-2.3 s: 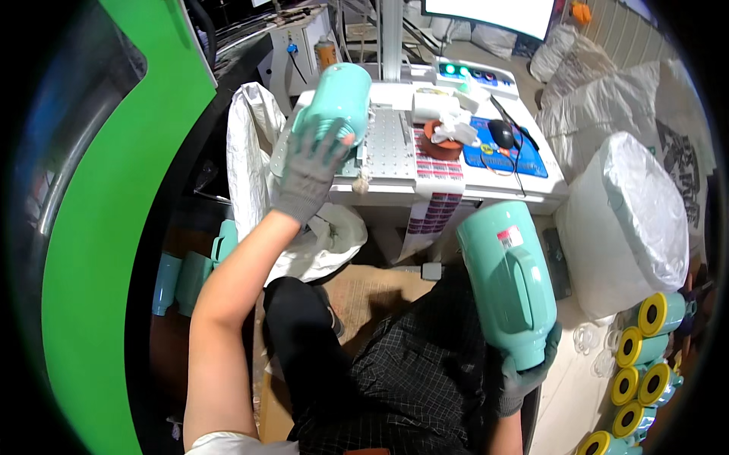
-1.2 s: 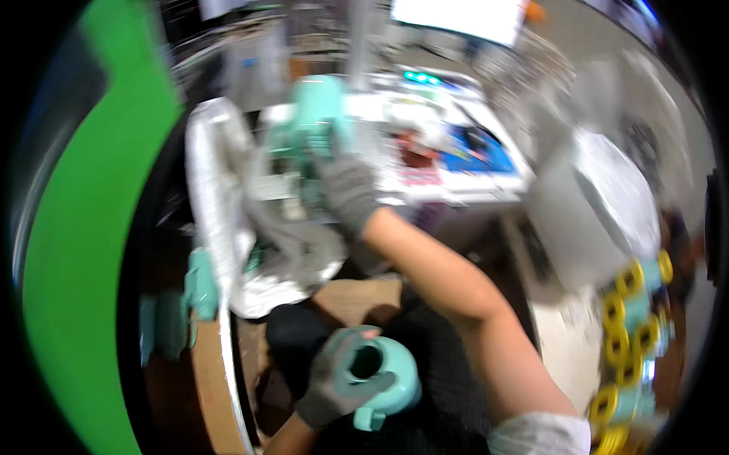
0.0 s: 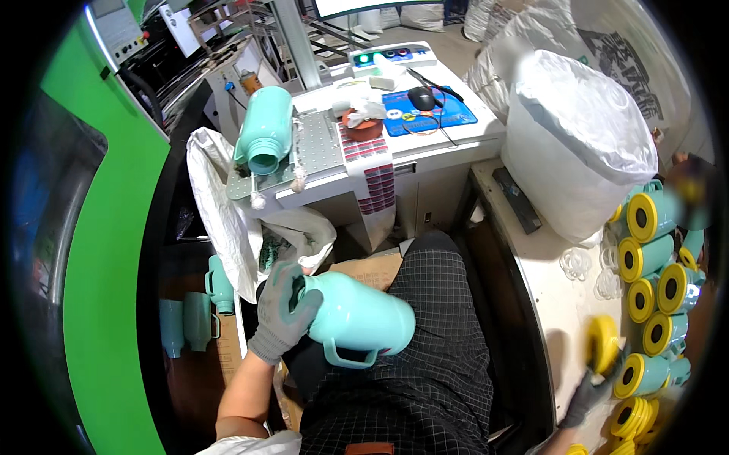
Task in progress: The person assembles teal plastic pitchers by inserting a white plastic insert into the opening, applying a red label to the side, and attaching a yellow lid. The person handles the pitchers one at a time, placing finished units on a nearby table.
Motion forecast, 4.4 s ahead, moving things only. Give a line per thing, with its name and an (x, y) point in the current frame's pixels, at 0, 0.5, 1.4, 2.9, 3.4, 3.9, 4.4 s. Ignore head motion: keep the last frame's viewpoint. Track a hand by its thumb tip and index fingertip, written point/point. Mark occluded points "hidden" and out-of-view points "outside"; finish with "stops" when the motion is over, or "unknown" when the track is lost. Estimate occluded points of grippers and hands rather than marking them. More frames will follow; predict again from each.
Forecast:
teal plastic pitcher: (355, 316) (370, 316) (393, 316) hidden hidden hidden hidden
teal plastic pitcher: (220, 284) (220, 284) (220, 284) (219, 280) (215, 287) (385, 328) (355, 333)
round yellow lid: (601, 344) (468, 305) (471, 283) hidden hidden hidden hidden
left hand: (316, 295)/(305, 273) (291, 311)/(306, 311) (310, 311)/(316, 298) (225, 298)/(204, 308) (224, 304)/(212, 303) (392, 385)/(382, 329) (435, 371)/(448, 334)
right hand: (597, 362)/(625, 349) (456, 319)/(471, 296) (475, 311)/(472, 277) (424, 301)/(420, 290) (389, 318)/(387, 313) (435, 307)/(404, 323) (451, 355)/(451, 347)

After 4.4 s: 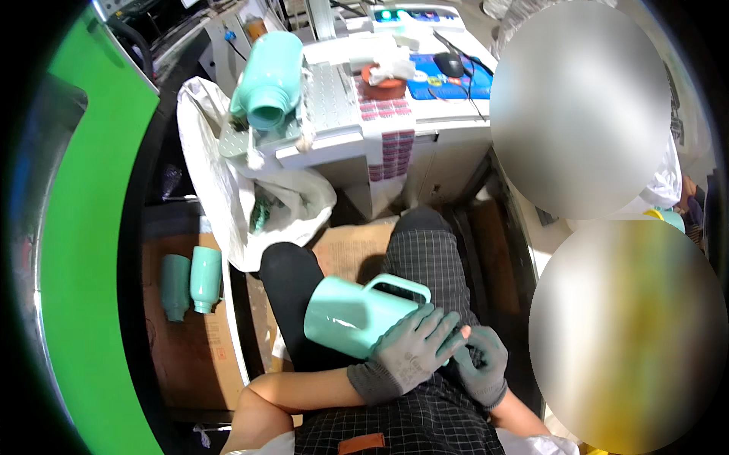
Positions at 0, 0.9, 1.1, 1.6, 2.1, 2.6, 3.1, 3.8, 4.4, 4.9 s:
teal plastic pitcher: (362, 318) (359, 338) (350, 332) (351, 338) (396, 325) (392, 324) (389, 325) (385, 324) (399, 331) (374, 331)
white plastic ring insert: hidden hidden hidden hidden hidden hidden hidden (595, 269) (441, 264) (370, 295)
left hand: (442, 361)/(460, 326) (440, 364)/(465, 310) (405, 349)/(408, 275) (376, 377)/(384, 317) (395, 329)/(405, 277) (396, 329)/(397, 280) (391, 325)/(395, 275) (393, 326)/(389, 278) (398, 330)/(410, 262) (374, 329)/(358, 312)
right hand: (460, 346)/(461, 339) (443, 354)/(447, 344) (506, 333)/(501, 327) (386, 273)/(404, 235) (594, 278)/(597, 275) (597, 268)/(591, 282) (587, 273)/(592, 260) (589, 279)/(591, 271) (432, 302)/(435, 282) (366, 342)/(371, 314)

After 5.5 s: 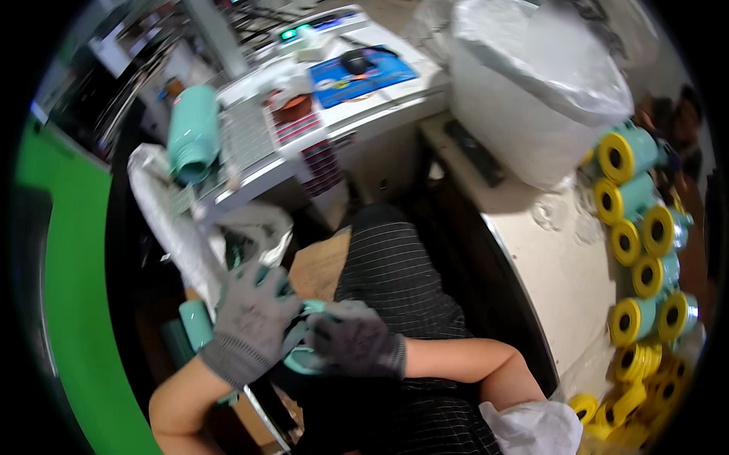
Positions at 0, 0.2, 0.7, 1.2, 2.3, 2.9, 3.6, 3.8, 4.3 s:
teal plastic pitcher: (194, 132) (194, 132) (194, 132) (194, 132) (194, 132) (194, 132) (160, 149) (166, 225) (289, 349)
teal plastic pitcher: (305, 339) (301, 351) (361, 334) (428, 231) (416, 262) (413, 268) (396, 164) (341, 120) (186, 138)
small red label: hidden hidden hidden hidden (309, 205) (374, 255) (363, 115) (288, 91) hidden
left hand: (296, 332)/(293, 306) (293, 340)/(292, 327) (384, 364)/(357, 323) (292, 199)/(279, 194) (306, 214)/(298, 207) (359, 257)/(363, 258) (187, 183)/(183, 158) (206, 258)/(157, 232) (302, 340)/(266, 310)
right hand: (306, 351)/(312, 331) (308, 372)/(319, 353) (418, 344)/(429, 294) (483, 299)/(499, 253) (442, 334)/(483, 283) (432, 343)/(475, 293) (442, 242)/(485, 186) (373, 200)/(402, 129) (202, 184)/(176, 162)

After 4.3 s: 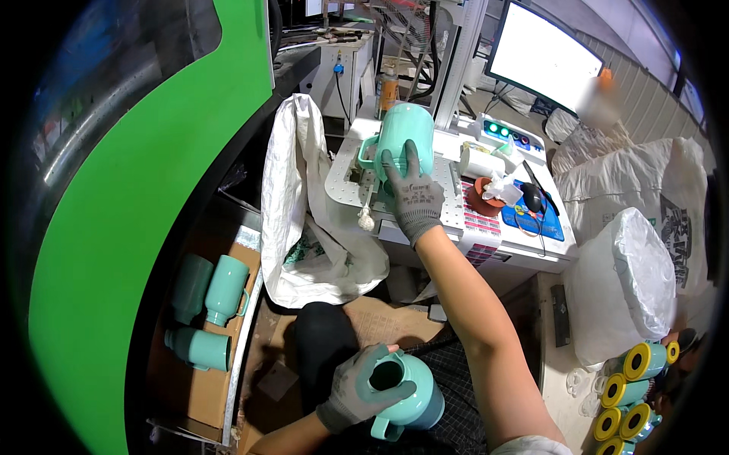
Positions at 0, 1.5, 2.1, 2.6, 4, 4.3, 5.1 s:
teal plastic pitcher: (403, 392) (463, 408) (452, 374) (447, 383) hidden hidden hidden
round yellow lid: hidden outside (498, 397) (505, 382) hidden hidden hidden
left hand: (413, 390)/(394, 348) (398, 347)/(399, 308) (362, 361)/(361, 343) (365, 358)/(379, 353) (418, 386)/(423, 362) (306, 355)/(288, 341) (217, 306)/(221, 306)
right hand: (388, 194)/(386, 155) outside (506, 391)/(507, 384) (496, 406)/(511, 378) (621, 355)/(615, 343) (519, 427)/(528, 422) (415, 378)/(416, 376)

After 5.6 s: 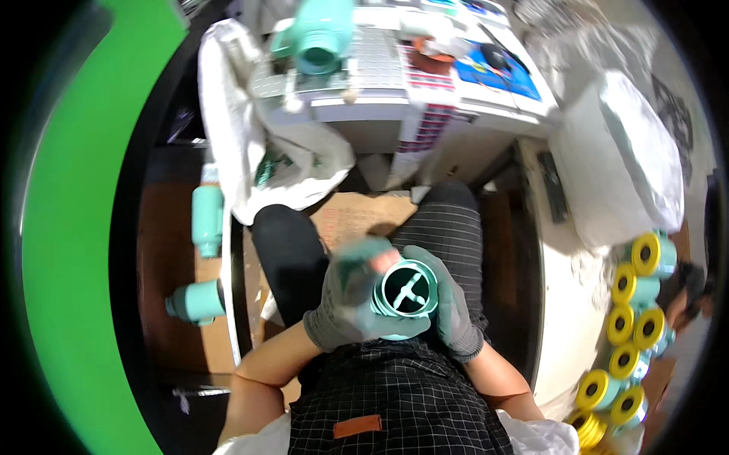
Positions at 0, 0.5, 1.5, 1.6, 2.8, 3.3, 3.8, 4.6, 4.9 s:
teal plastic pitcher: (399, 293) (392, 289) (375, 285) (389, 289) (407, 286) (440, 292) (435, 289) (420, 286) (406, 290)
left hand: (415, 327)/(404, 259) (461, 348)/(487, 286) (446, 334)/(463, 267) (444, 330)/(458, 261) (390, 312)/(415, 254) (430, 311)/(453, 271) (428, 304)/(442, 230) (420, 295)/(420, 274) (410, 263)/(416, 251)
right hand: (434, 286)/(413, 255) (467, 340)/(462, 329) (456, 316)/(450, 309) (455, 316)/(452, 306) (515, 276)/(515, 274) (580, 263)/(584, 262) (565, 252)/(560, 255) (411, 317)/(422, 295) (402, 311)/(418, 295)

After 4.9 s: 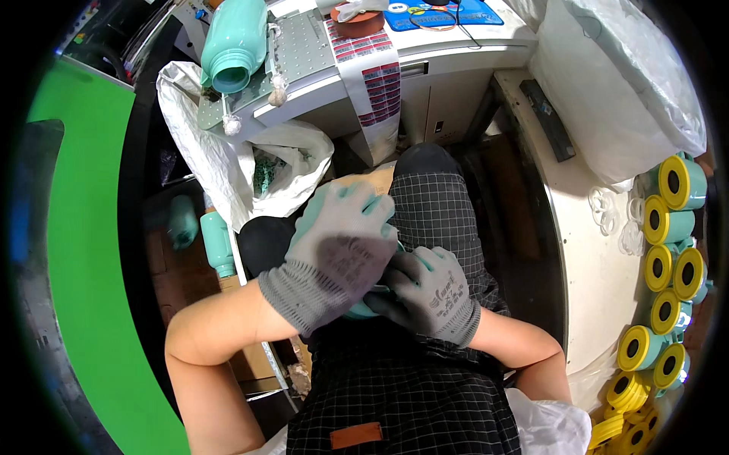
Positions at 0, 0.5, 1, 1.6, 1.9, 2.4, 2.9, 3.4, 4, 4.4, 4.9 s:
teal plastic pitcher: (235, 43) (235, 43) (235, 43) (235, 43) (235, 43) (235, 43) (235, 43) (235, 43) (229, 272) (293, 302) (312, 297)
teal plastic pitcher: (364, 284) (389, 292) (483, 238) (490, 213) (485, 220) (481, 224) (481, 229) (511, 207) (318, 31) (212, 48) (221, 41)
small red label: hidden hidden hidden hidden (367, 135) (371, 169) (448, 205) (521, 152) (267, 13) hidden hidden
left hand: (371, 252)/(375, 237) (398, 252)/(405, 230) (378, 163)/(364, 145) (367, 146)/(356, 125) (364, 149)/(360, 132) (375, 176)/(369, 169) (435, 203)/(433, 198) (301, 133)/(262, 104) (284, 280)/(221, 251) (313, 287)/(290, 237) (275, 295)/(270, 242)
right hand: (377, 303)/(389, 283) (403, 310)/(422, 292) (547, 282)/(524, 264) (505, 305)/(554, 254) (494, 306)/(545, 260) (487, 307)/(537, 263) (477, 311)/(532, 267) (551, 279)/(552, 243) (381, 102)/(414, 31) (242, 91)/(217, 58) (317, 164)/(302, 121)

